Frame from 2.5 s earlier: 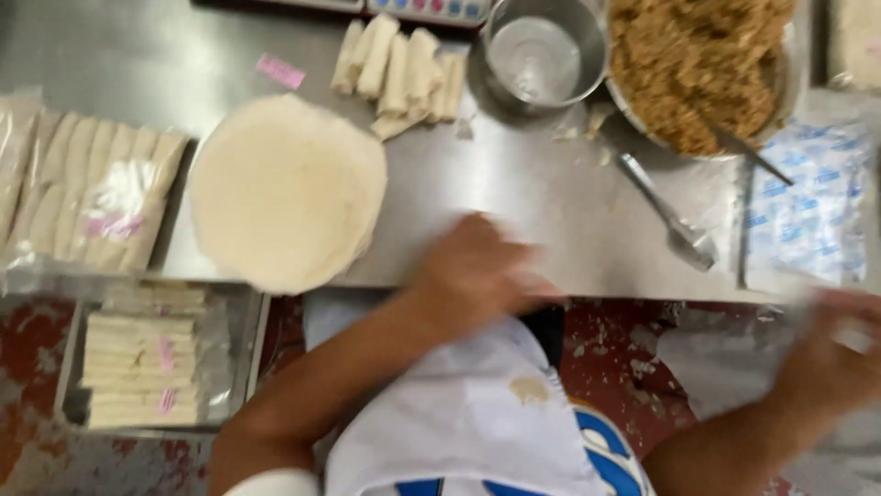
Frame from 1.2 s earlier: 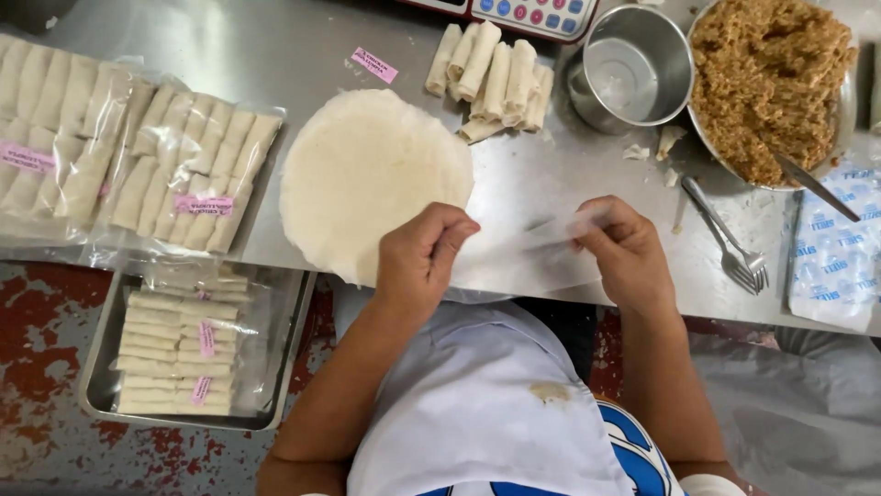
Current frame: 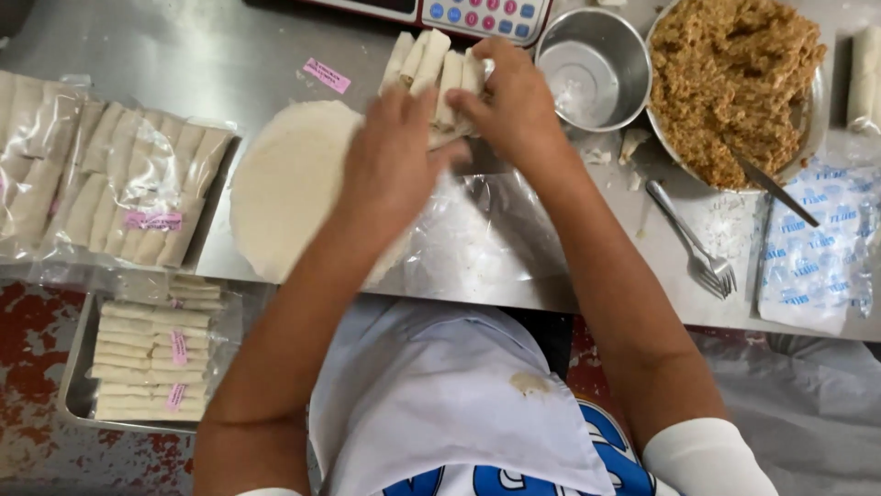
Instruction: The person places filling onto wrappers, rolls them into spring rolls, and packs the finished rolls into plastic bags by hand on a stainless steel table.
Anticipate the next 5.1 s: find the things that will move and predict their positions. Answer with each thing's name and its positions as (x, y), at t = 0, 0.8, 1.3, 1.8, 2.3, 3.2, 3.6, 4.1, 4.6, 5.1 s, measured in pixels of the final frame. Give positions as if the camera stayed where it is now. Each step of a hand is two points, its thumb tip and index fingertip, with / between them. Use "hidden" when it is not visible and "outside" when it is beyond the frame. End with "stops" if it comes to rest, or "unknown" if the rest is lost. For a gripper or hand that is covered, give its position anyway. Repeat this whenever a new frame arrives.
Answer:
bunch of spring rolls: (440, 76) (417, 85) (496, 171) (494, 176) (495, 176) (340, 210) (365, 211) (382, 191) (360, 195) (414, 171)
left hand: (460, 151)/(432, 94) (418, 99)/(431, 66) (483, 178)/(480, 140) (489, 187)/(476, 132) (485, 194)/(472, 146) (353, 173)/(362, 178) (413, 206)/(403, 174) (428, 202)/(413, 141) (400, 190)/(382, 150) (452, 173)/(438, 146)
right hand: (457, 97)/(476, 58) (546, 154)/(530, 120) (524, 163)/(527, 126) (514, 171)/(519, 137) (504, 175)/(519, 138) (460, 149)/(456, 140) (457, 101)/(437, 107) (418, 188)/(398, 161) (404, 84)/(413, 42) (454, 187)/(463, 154)

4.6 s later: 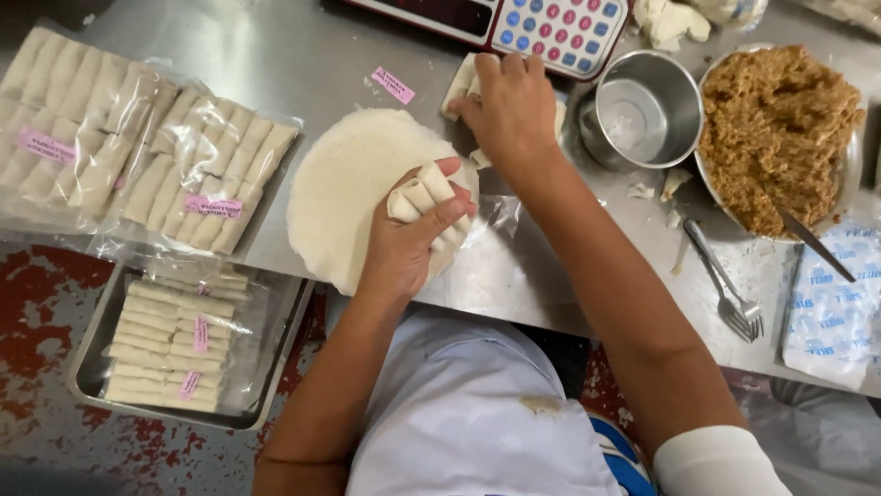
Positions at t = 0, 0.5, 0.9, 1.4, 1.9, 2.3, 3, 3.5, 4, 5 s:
clear plastic bag: (498, 241) (498, 241) (498, 241) (498, 241) (498, 241) (498, 241) (498, 241) (498, 241) (518, 245) (546, 230)
bunch of spring rolls: (431, 204) (488, 187) (502, 205) (410, 214) (414, 201) (504, 201) (586, 246) (682, 222) (681, 110) (645, 310)
left hand: (467, 204)/(451, 163) (523, 193)/(510, 166) (538, 226)/(517, 164) (436, 204)/(424, 162) (445, 200)/(424, 155) (534, 214)/(511, 163) (586, 219)/(594, 188) (618, 199)/(620, 176) (576, 256)/(572, 255) (609, 301)/(601, 262)
right hand: (466, 101)/(482, 63) (521, 206)/(534, 176) (530, 215)/(543, 179) (436, 102)/(471, 70) (469, 167)/(470, 108) (542, 214)/(554, 166) (574, 289)/(619, 209) (675, 257)/(726, 192) (677, 120)/(707, 116) (641, 332)/(692, 295)

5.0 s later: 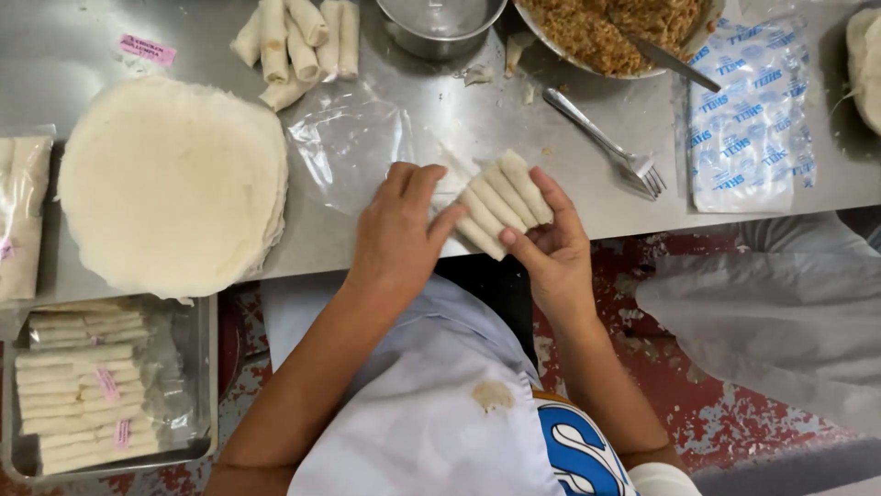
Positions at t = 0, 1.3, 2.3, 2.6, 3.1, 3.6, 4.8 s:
clear plastic bag: (369, 154) (386, 154) (406, 167) (379, 184) (377, 178) (408, 156) (401, 154)
bunch of spring rolls: (502, 204) (495, 243) (497, 217) (487, 205) (462, 195) (470, 186) (394, 165)
left hand: (461, 208)/(437, 168) (443, 212)/(444, 222) (491, 218)/(480, 225) (493, 213)/(488, 220) (492, 224)/(491, 230) (497, 237)/(495, 238) (513, 222)/(509, 227)
right hand: (504, 229)/(546, 169) (494, 271)/(512, 214) (487, 248)/(511, 187) (481, 245)/(505, 181) (480, 221)/(499, 158) (478, 224)/(506, 169) (459, 209)/(452, 137)

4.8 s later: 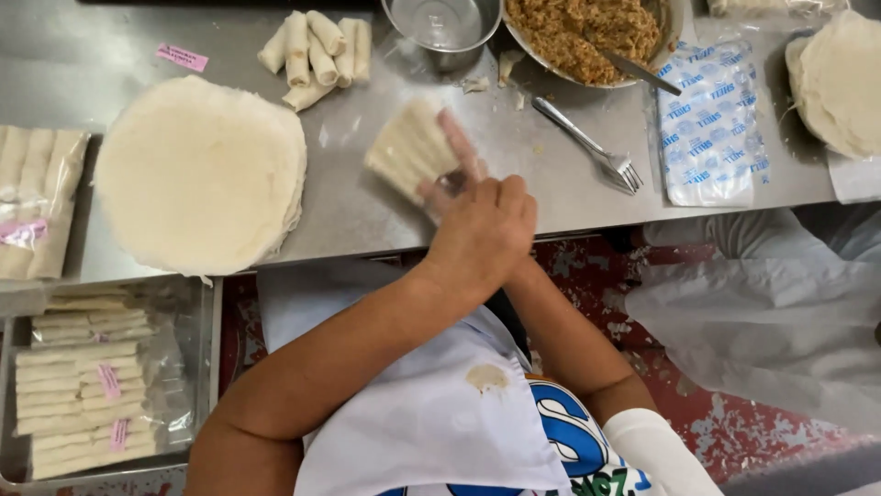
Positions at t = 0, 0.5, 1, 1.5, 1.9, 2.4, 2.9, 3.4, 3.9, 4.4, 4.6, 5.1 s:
clear plastic bag: (420, 138) (440, 138) (456, 142) (450, 135) (441, 169) (441, 165) (404, 144) (404, 144) (404, 144) (419, 174) (420, 175) (419, 163)
bunch of spring rolls: (413, 149) (432, 117) (453, 115) (442, 119) (423, 165) (420, 187) (388, 179) stops
single spring roll: hidden hidden hidden hidden hidden (328, 30) (345, 28) (364, 27) (436, 53) (469, 8) (512, 23) (531, 199)
left hand: (513, 210)/(509, 215) (520, 205)/(522, 215) (500, 236)/(531, 211) (511, 239)/(517, 230) (468, 221)/(457, 174) (414, 116)/(406, 136) (320, 59)/(351, 22) (361, 43)/(352, 27) (437, 67)/(419, 53) (486, 234)/(486, 220) (528, 227)/(487, 201) (489, 188)/(488, 185)
right hand: (467, 192)/(458, 134) (452, 186)/(479, 118) (465, 143)/(520, 83) (419, 156)/(484, 91) (416, 201)/(443, 114) (438, 233)/(430, 149) (547, 186)/(543, 174) (448, 66)/(439, 8) (448, 46)/(440, 31) (491, 6)/outside (541, 38)/(549, 27) (547, 230)/(562, 216)

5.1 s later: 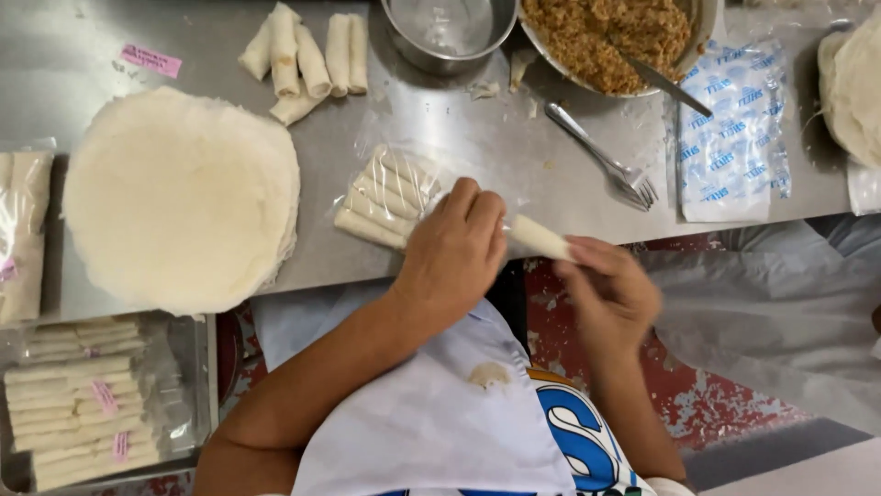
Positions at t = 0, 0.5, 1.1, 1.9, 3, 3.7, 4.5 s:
clear plastic bag: (420, 204) (410, 199) (424, 181) (412, 186) (387, 233) stops
bunch of spring rolls: (388, 200) (388, 200) (396, 187) (372, 151) (352, 200) stops
single spring roll: (541, 238) (442, 171) (423, 148) (425, 137) (399, 164) stops
bunch of spring rolls: (295, 59) (295, 59) (295, 59) (295, 59) (292, 65) (279, 49) (342, 137)
left hand: (495, 220)/(494, 217) (511, 205)/(511, 211) (375, 214)/(384, 175) (425, 163)/(402, 110) (247, 86)/(263, 66) (230, 53)/(244, 30) (329, 134)/(315, 95)
right hand: (555, 262)/(572, 248) (488, 243)/(486, 243) (503, 209)/(545, 153) (473, 242)/(458, 229) (390, 125)/(348, 113) (337, 62)/(335, 43) (360, 149)/(361, 109)

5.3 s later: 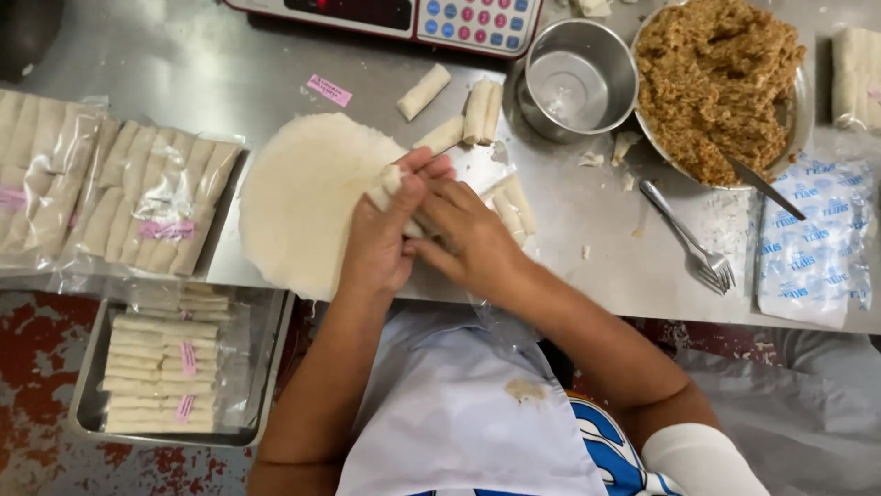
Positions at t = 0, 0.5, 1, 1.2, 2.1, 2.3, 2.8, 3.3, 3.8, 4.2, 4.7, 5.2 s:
bunch of spring rolls: (399, 197) (328, 202) (340, 201) (356, 199) (368, 200) (392, 185) (413, 167) (383, 184) (402, 177) (437, 172) (510, 170) (579, 234)
left hand: (418, 184)/(419, 154) (379, 202)/(345, 161) (380, 193)/(364, 152) (395, 191)/(372, 142) (399, 192)/(386, 153) (424, 181)/(412, 139) (444, 164)/(419, 129) (387, 165)/(395, 141) (424, 169)/(419, 145) (463, 172)/(436, 133) (506, 183)/(477, 107) (580, 206)/(583, 173)
right hand: (404, 234)/(402, 202) (428, 94)/(411, 91) (419, 101)/(420, 88) (402, 170)/(396, 137) (445, 114)/(435, 96) (442, 139)/(443, 95) (439, 173)/(440, 134) (484, 113)/(452, 106) (444, 145)/(450, 113) (475, 162)/(480, 127) (499, 224)/(549, 141) (569, 271)/(616, 198)

